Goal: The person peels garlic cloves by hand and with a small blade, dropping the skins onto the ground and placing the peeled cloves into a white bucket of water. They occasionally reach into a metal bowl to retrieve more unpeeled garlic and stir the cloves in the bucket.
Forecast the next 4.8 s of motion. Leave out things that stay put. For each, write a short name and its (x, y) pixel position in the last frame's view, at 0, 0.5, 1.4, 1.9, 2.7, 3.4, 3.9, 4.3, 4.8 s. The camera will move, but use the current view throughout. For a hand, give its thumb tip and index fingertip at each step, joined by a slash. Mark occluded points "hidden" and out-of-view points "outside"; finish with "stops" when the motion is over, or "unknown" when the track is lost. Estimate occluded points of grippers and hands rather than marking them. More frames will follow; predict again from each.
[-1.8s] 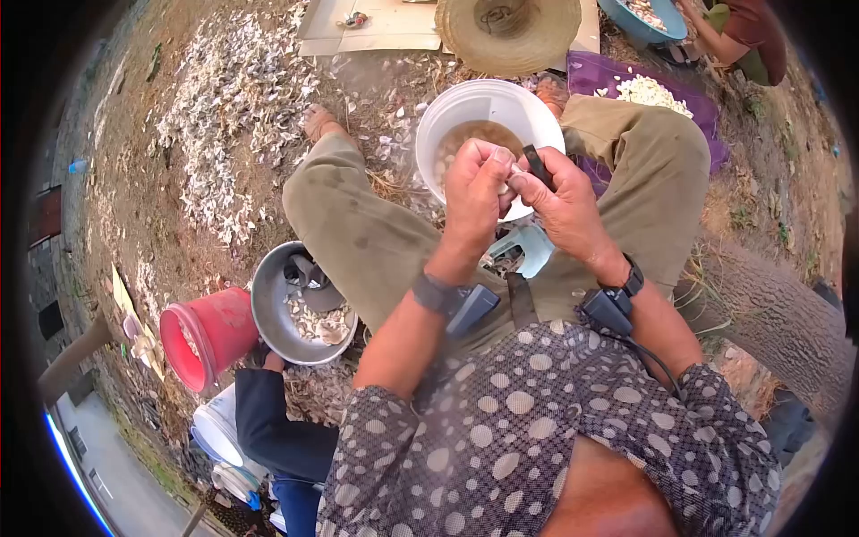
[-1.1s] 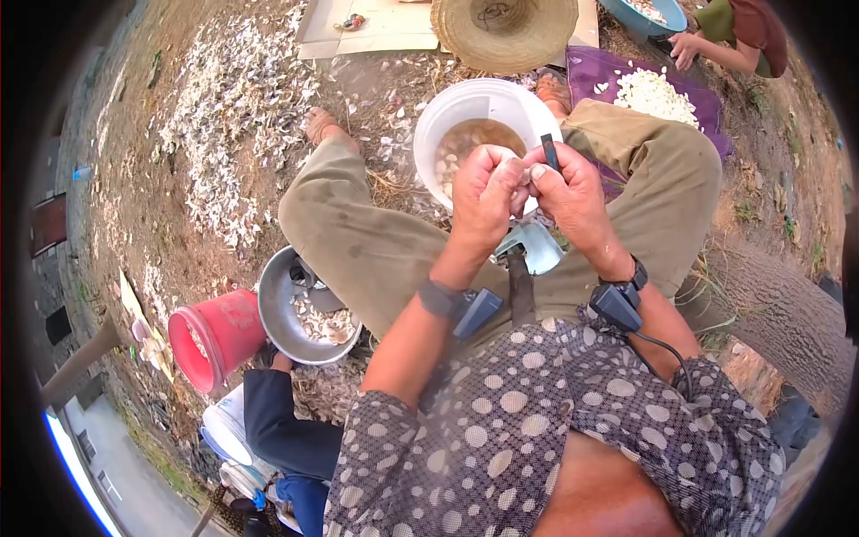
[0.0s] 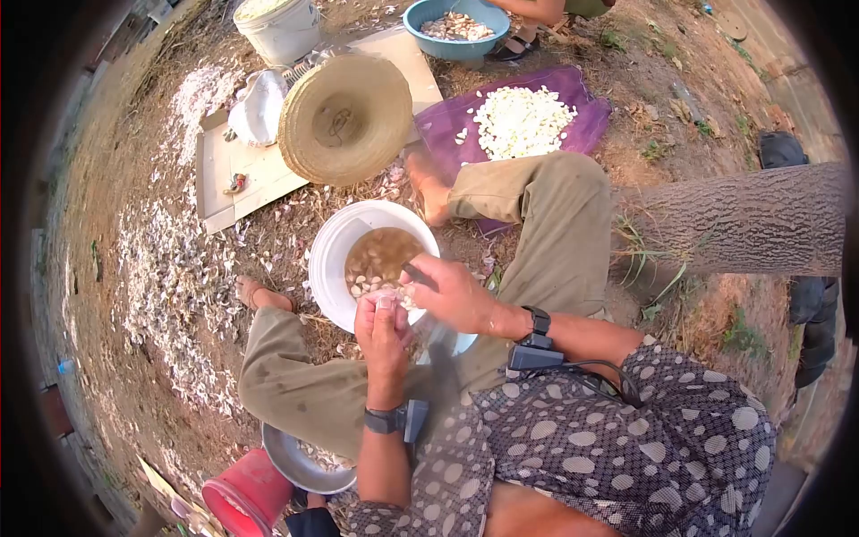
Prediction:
small black knife: (419, 275) (405, 315) (399, 302) (414, 298) (522, 139) (395, 334) (400, 335) (404, 316) (554, 92)
handful of unpeeled garlic cloves: (392, 301) (378, 319) (380, 318) (394, 306) (303, 330) (373, 342) (388, 328) (391, 318) hidden
left hand: (383, 296)/(391, 298) (357, 313)/(371, 304) (369, 315)/(377, 318) (384, 309)/(393, 310) (297, 330)/(302, 320) (352, 338)/(362, 330) (382, 330)/(378, 307) (381, 325)/(384, 308) (274, 352)/(261, 357)
right hand: (413, 280)/(415, 270) (390, 333)/(393, 318) (386, 318)/(391, 296) (403, 314)/(408, 310) (503, 145)/(503, 142) (389, 344)/(381, 332) (399, 338)/(387, 326) (399, 321)/(393, 311) (537, 93)/(547, 104)

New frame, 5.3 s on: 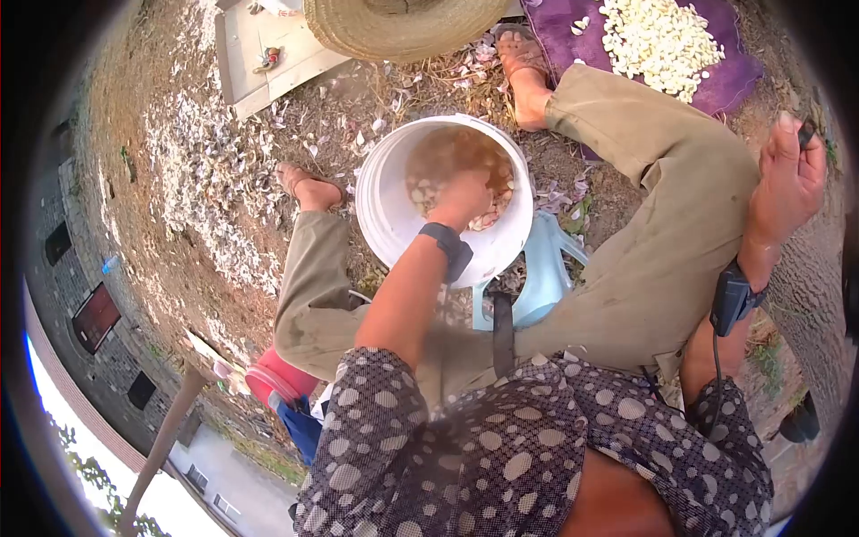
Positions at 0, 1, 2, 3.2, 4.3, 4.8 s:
small black knife: (805, 133) (475, 316) hidden (473, 347) (446, 361) (455, 350)
left hand: (489, 191)/(489, 183) (466, 332)/(441, 319) (442, 321)/(458, 329) (441, 311)/(456, 309) (393, 329)/(425, 338) (409, 331)/(430, 330)
right hand: (789, 115)/(784, 130) (461, 323)/(468, 313) (471, 370)/(472, 338) (460, 360)/(453, 328) (428, 369)/(429, 351) (439, 350)/(431, 336)

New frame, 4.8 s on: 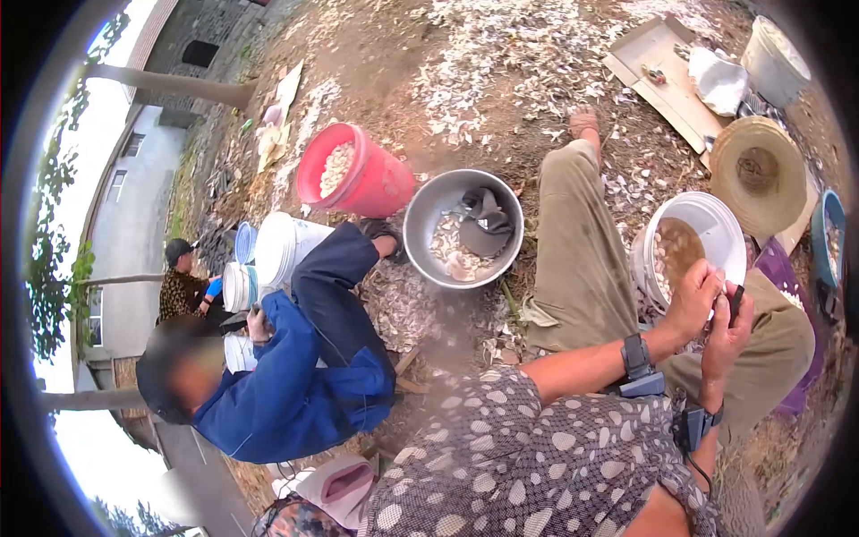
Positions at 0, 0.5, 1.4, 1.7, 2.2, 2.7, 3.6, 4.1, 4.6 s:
small black knife: (734, 305) (726, 298) (713, 298) (717, 297) (711, 299) (739, 307) (719, 293) stops
left hand: (718, 272)/(717, 285) (709, 267)/(710, 279) (701, 262)/(701, 274) (702, 270)/(703, 274) (698, 274)/(701, 281) (703, 259)/(718, 281) (709, 268)/(710, 280) (700, 277)/(697, 283) (697, 281)/(697, 286)
right hand: (724, 296)/(726, 287) (715, 291)/(717, 282) (706, 295)/(705, 279) (709, 296)/(710, 282) (704, 300)/(706, 282) (728, 304)/(731, 296) (710, 293)/(710, 294) (713, 292)/(708, 289) (709, 295)/(705, 289)

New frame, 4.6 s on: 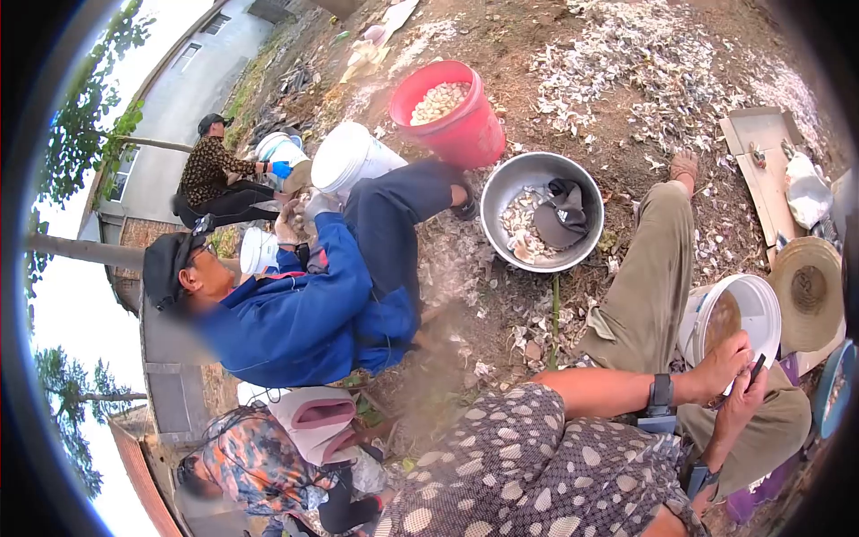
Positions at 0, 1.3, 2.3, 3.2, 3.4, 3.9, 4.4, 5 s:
small black knife: (756, 369) (735, 336) (734, 411) (720, 425) (736, 421) (731, 408) (733, 411) (723, 416)
handful of soaked garlic cloves: hidden hidden (729, 395) (722, 381) (723, 381) (726, 386) (722, 394) (712, 386)
left hand: (747, 353)/(744, 358) (716, 337)/(713, 336) (730, 404)/(734, 396) (723, 385)/(727, 381) (727, 385)/(729, 382) (733, 387)/(727, 391) (727, 402)/(732, 399) (719, 394)/(720, 395)
right hand: (749, 369)/(747, 363) (728, 347)/(726, 336) (726, 410)/(730, 407) (717, 423)/(720, 422) (729, 415)/(738, 406) (722, 402)/(729, 400) (723, 409)/(738, 404) (712, 414)/(725, 407)

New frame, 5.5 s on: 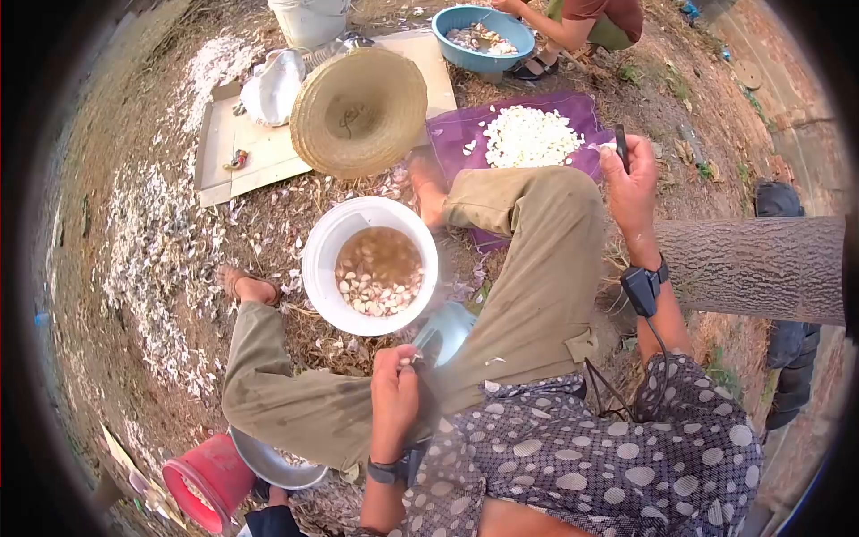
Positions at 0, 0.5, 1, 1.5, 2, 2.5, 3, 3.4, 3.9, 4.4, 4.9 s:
small black knife: (621, 146) (637, 201) (466, 304) (410, 338) (438, 324) (442, 329) (425, 326) (428, 321) (449, 328) (445, 340) (571, 157)
handful of soaked garlic cloves: (408, 360) (407, 354) (407, 346) (398, 349) (412, 351) (412, 345) (415, 346) (413, 344) (387, 345) (400, 345) (413, 345)
left hand: (406, 363)/(411, 352) (425, 334)/(433, 340) (363, 336)/(418, 315) (380, 345)/(401, 321) (424, 346)/(420, 329) (415, 348)/(414, 333) (421, 341)/(412, 327) (422, 343)/(418, 334) (383, 344)/(389, 336) (427, 337)/(439, 338) (422, 342)/(421, 323)
right hand: (605, 149)/(612, 142) (626, 202)/(627, 196) (456, 320)/(452, 308) (415, 342)/(401, 328) (426, 331)/(427, 329) (429, 336)/(432, 334) (428, 334)/(425, 327) (425, 332)/(423, 329) (441, 334)/(442, 329) (443, 352)/(432, 329) (561, 162)/(566, 146)

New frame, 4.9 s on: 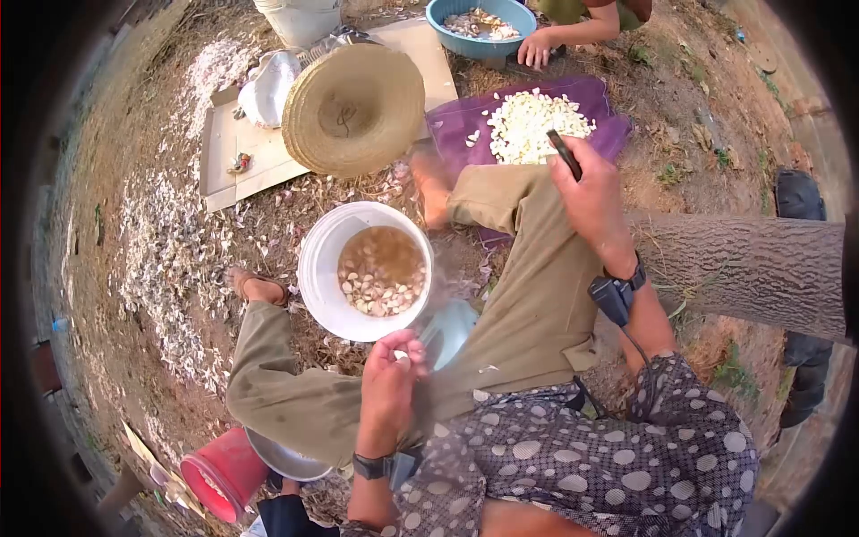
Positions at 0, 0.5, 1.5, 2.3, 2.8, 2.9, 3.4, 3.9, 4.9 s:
small black knife: (565, 154) (464, 248) (380, 362) (387, 360) (386, 333) (386, 330) (400, 321) (415, 291) hidden
garlic clove: hidden hidden hidden (375, 361) (388, 351) (390, 347) (408, 346) (417, 321) hidden
left hand: (409, 353)/(409, 334) (390, 351)/(398, 343) (355, 363)/(359, 338) (368, 361)/(376, 363) (383, 355)/(384, 361) (393, 354)/(390, 360) (408, 368)/(402, 368) (403, 358)/(398, 360) (320, 311)/(309, 294)
right hand: (553, 161)/(560, 142) (455, 256)/(453, 238) (380, 368)/(373, 356) (388, 367)/(375, 354) (389, 350)/(386, 346) (392, 347)/(388, 344) (403, 334)/(405, 342) (413, 301)/(413, 305) (609, 115)/(606, 118)

